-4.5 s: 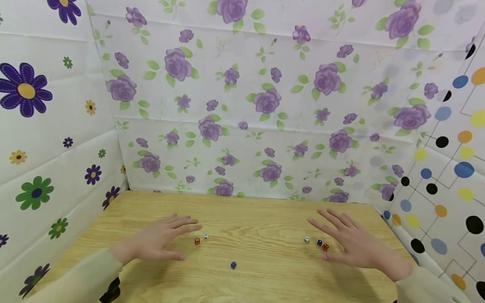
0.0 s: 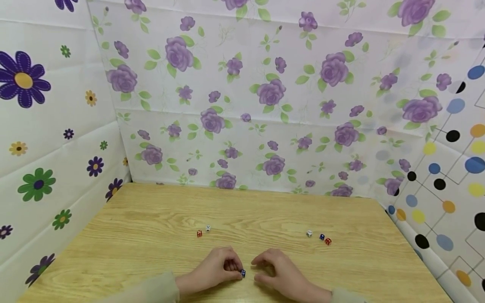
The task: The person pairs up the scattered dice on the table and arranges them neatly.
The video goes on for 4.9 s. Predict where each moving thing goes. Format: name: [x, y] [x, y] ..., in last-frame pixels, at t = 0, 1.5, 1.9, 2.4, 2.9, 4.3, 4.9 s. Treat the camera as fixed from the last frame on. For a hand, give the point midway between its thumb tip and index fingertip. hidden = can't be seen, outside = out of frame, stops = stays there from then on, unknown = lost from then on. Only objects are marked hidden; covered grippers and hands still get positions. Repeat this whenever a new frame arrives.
blue die: [322, 237] [322, 237] [322, 237] [322, 237] [322, 237] [316, 235] [304, 238]
right hand: [249, 267] [242, 274] [243, 274] [266, 250] [302, 229] [311, 234] [299, 237]

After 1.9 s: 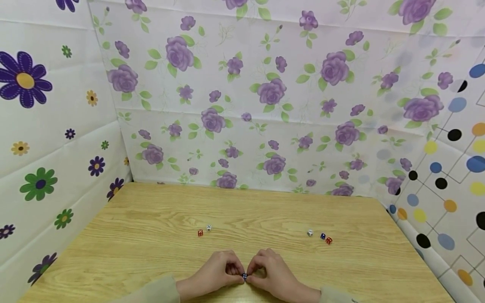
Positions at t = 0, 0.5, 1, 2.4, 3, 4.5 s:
blue die: [323, 236] [323, 236] [323, 236] [317, 234] [305, 237] [257, 272]
right hand: [244, 273] [266, 249] [303, 228] [311, 233] [299, 236] [252, 270]

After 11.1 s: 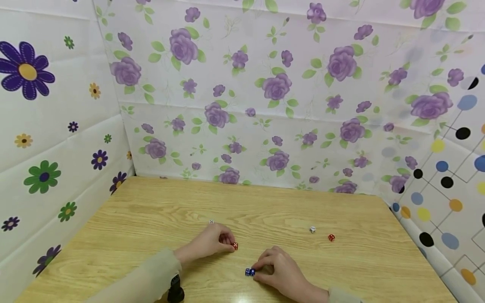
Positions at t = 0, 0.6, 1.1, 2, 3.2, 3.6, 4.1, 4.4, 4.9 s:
red die: [235, 246] [241, 250] [247, 255] stops
left hand: [233, 245] [239, 249] [244, 254] stops

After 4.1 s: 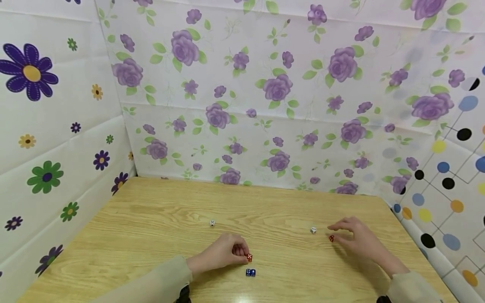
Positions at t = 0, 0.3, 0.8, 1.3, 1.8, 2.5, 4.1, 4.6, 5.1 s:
red die: [331, 238] [332, 238] [332, 238] [323, 240] [304, 246] [279, 252] [254, 258] stops
right hand: [326, 231] [327, 235] [327, 236] [317, 238] [300, 243] [275, 250] [251, 257] stops

